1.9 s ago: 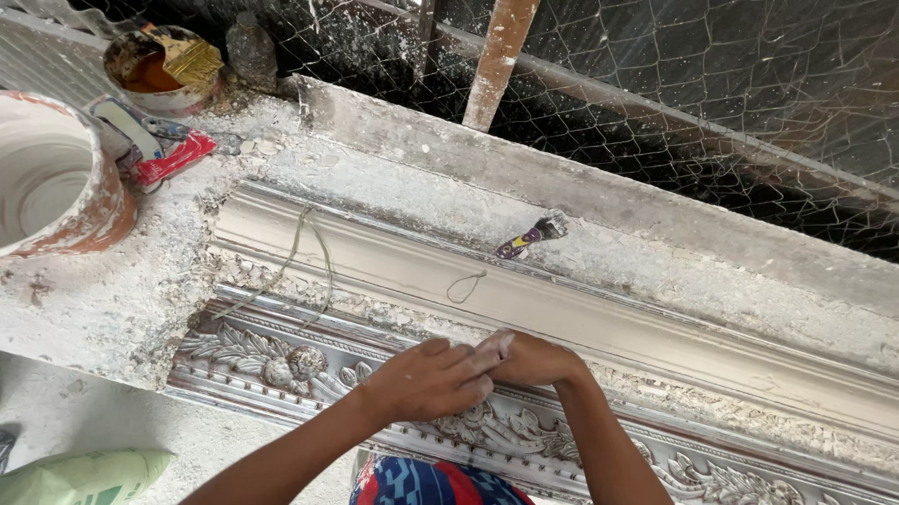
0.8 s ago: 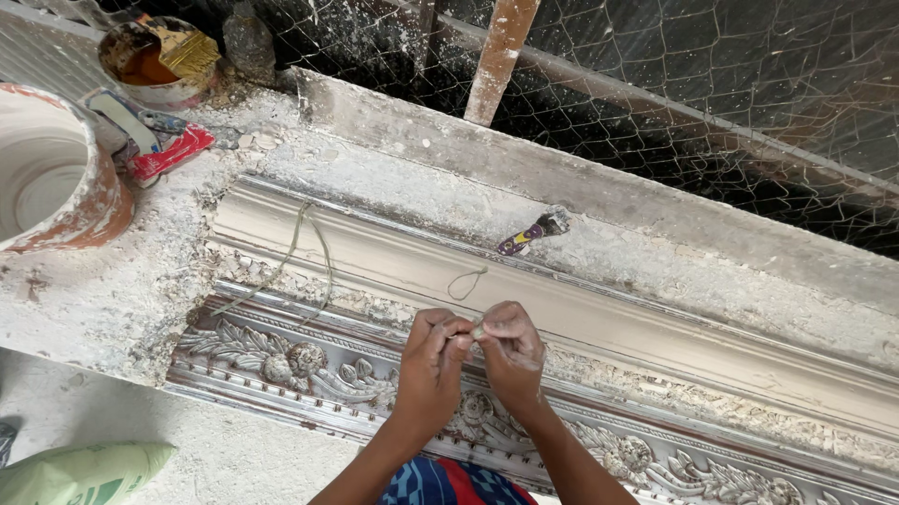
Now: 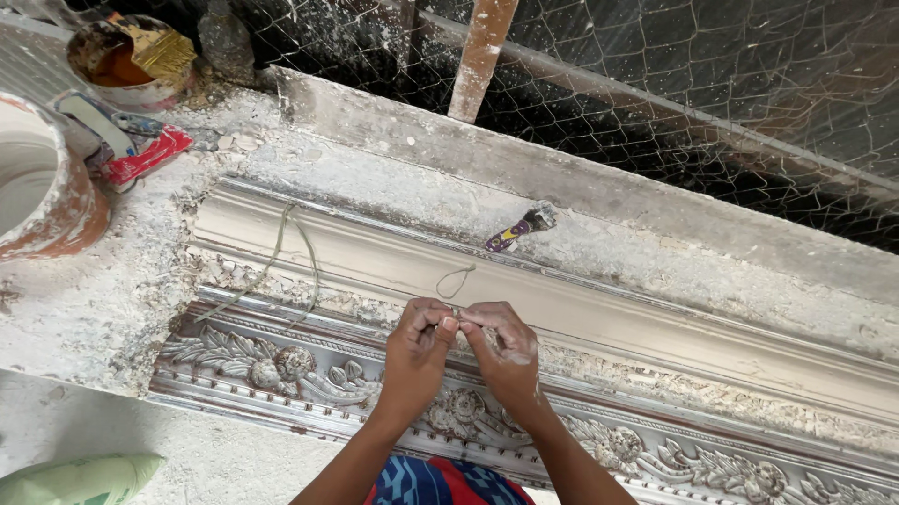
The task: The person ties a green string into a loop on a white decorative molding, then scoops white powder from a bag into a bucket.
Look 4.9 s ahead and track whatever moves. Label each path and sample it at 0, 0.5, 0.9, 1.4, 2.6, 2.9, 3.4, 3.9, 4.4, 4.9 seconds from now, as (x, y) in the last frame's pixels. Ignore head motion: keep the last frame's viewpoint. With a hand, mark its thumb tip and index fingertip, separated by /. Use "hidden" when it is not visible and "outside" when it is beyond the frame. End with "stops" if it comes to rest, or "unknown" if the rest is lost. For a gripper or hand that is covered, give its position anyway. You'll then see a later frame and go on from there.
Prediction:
green string: (458, 316) (467, 314) (473, 319) (472, 318) (485, 339) (451, 322) (489, 326) (481, 307) (463, 311) (451, 300)
left hand: (455, 321)/(458, 323) (470, 318)/(463, 322) (471, 328)/(468, 322) (460, 328)/(470, 323) (481, 364)/(491, 364) (431, 303)/(445, 301) (479, 342)/(472, 346) (462, 311)/(474, 318) (454, 302)/(450, 304) (441, 298)/(429, 300)
right hand: (464, 328)/(465, 316) (475, 323)/(474, 316) (480, 321)/(477, 316) (470, 325)/(463, 311) (497, 313)/(499, 312) (472, 338)/(477, 342) (507, 309)/(510, 309) (506, 303)/(507, 307) (479, 312)/(487, 312) (479, 291)/(475, 296)

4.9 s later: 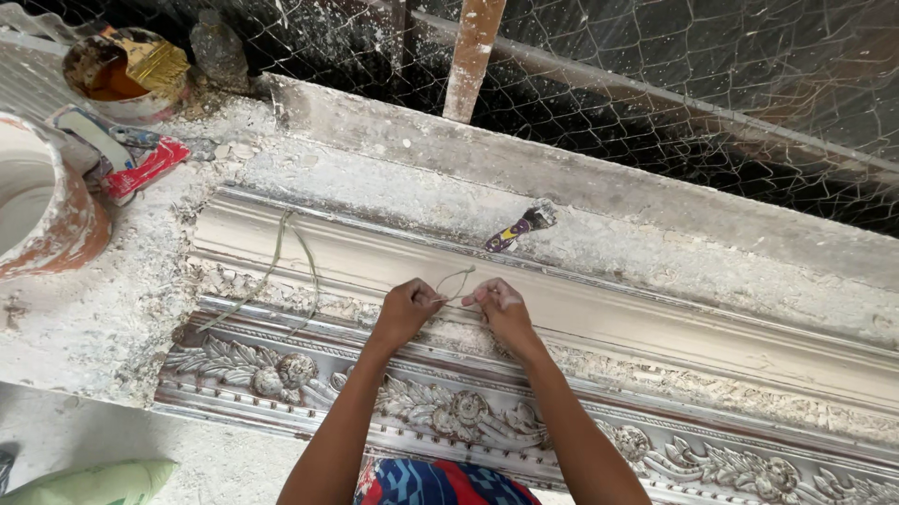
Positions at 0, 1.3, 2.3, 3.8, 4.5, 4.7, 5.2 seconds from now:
green string: (452, 302) (453, 283) stops
green string: (313, 271) (475, 379) outside outside outside outside outside
left hand: (442, 300)/(431, 302) (471, 378)/(484, 363) outside outside outside outside outside
right hand: (480, 291)/(476, 297) (519, 345)/(504, 329) outside outside outside outside outside

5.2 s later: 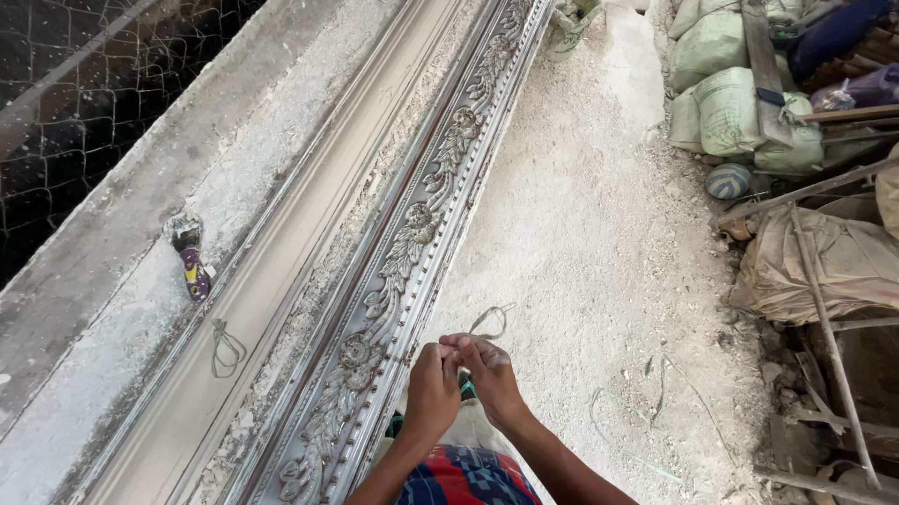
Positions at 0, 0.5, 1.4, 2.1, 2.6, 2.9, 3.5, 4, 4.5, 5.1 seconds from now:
green string: (487, 323) (470, 318) (473, 350) (464, 340) (446, 326) (438, 328) (447, 322) (444, 323) (445, 326) (429, 318)
left hand: (456, 354)/(449, 358) (465, 366)/(461, 356) (466, 369)/(468, 362) (458, 335)/(453, 336) (440, 335)/(438, 324) (433, 332)/(444, 327) (446, 324)/(445, 330) (450, 334)/(444, 312) (432, 330)/(434, 342) (416, 319)/(425, 309)
right hand: (464, 341)/(444, 345) (465, 343)/(456, 345) (463, 361)/(459, 346) (467, 337)/(479, 329) (459, 322)/(455, 321) (446, 330)/(442, 317) (453, 322)/(455, 321) (469, 304)/(468, 305) (457, 322)/(451, 333) (462, 308)/(453, 312)

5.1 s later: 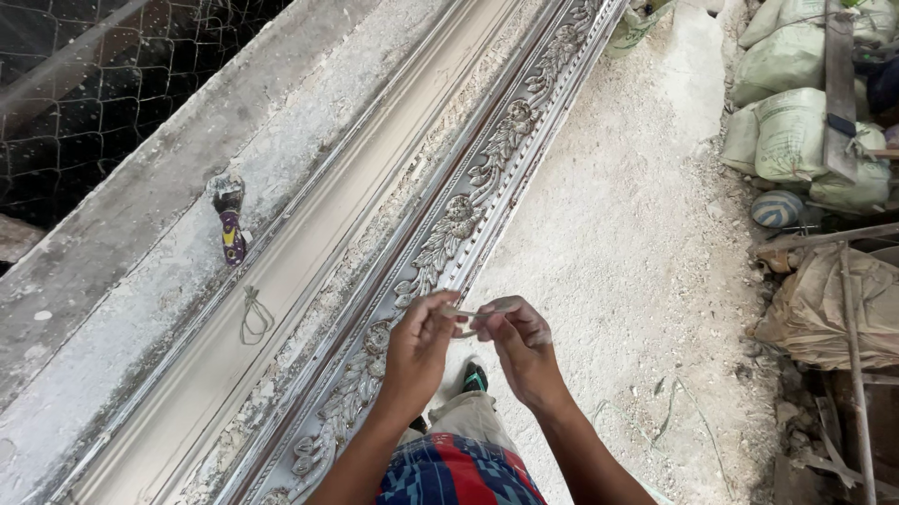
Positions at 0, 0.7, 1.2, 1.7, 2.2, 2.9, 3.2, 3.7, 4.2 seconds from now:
green string: (464, 320) (443, 315) (474, 305) (472, 337) (461, 306) (402, 338) (405, 342) (268, 342) (266, 323)
left hand: (449, 319)/(459, 309) (425, 303)/(441, 294) (475, 344)/(478, 347) (457, 362)/(468, 382) (423, 314)/(443, 311) (371, 296)/(368, 302) (368, 361)/(394, 359) (276, 340)/(260, 335) (262, 340)/(270, 343)
right hand: (500, 316)/(489, 318) (482, 343)/(486, 346) (500, 315)/(498, 315) (493, 307)/(495, 313) (486, 306)/(491, 305) (433, 360)/(439, 355) (427, 325)/(430, 319) (335, 336)/(338, 332) (330, 262)/(322, 259)

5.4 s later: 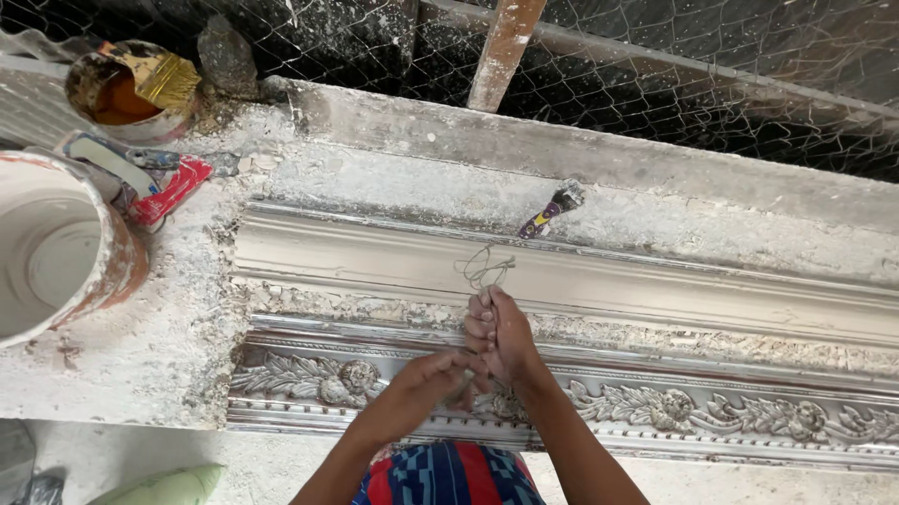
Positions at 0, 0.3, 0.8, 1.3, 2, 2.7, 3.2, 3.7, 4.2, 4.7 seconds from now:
green string: (478, 359) (450, 320) (465, 323) (471, 316) (481, 307) (481, 327) (480, 344) (487, 349) (484, 337) (478, 326)
left hand: (462, 369)/(485, 361) (452, 328)/(470, 337) (457, 333)/(465, 355) (422, 333)/(447, 304) (447, 317)/(448, 313) (473, 376)/(479, 372) (469, 361)/(472, 362) (471, 336)/(472, 329) (473, 344)/(479, 332) (466, 325)/(473, 328)
right hand: (494, 287)/(488, 304) (478, 296)/(461, 305) (474, 295)/(454, 299) (459, 317)/(452, 322) (480, 318)/(461, 303) (472, 349)/(466, 356) (476, 343)/(475, 341) (486, 340)/(503, 331) (487, 335)/(492, 334) (481, 333)/(479, 317)

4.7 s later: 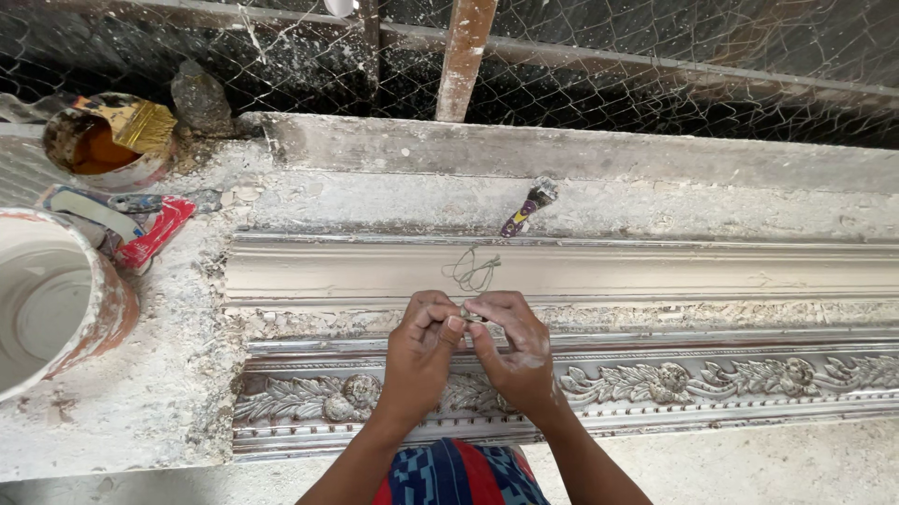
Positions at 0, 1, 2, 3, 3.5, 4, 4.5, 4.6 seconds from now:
green string: (471, 316) (481, 313) (459, 311) (494, 330) (485, 328) (436, 326) (537, 331) (546, 332)
left hand: (460, 320)/(467, 322) (473, 328)/(473, 309) (445, 309)/(457, 302) (486, 353)/(483, 355) (454, 331)/(477, 339) (430, 293)/(431, 289) (538, 356)/(531, 354) (538, 339)/(532, 341)
right hand: (475, 326)/(471, 310) (513, 294)/(512, 292) (508, 313)/(497, 312) (512, 304)/(514, 304) (500, 303)/(505, 310) (455, 356)/(465, 356) (553, 311)/(551, 314) (566, 312)/(566, 314)

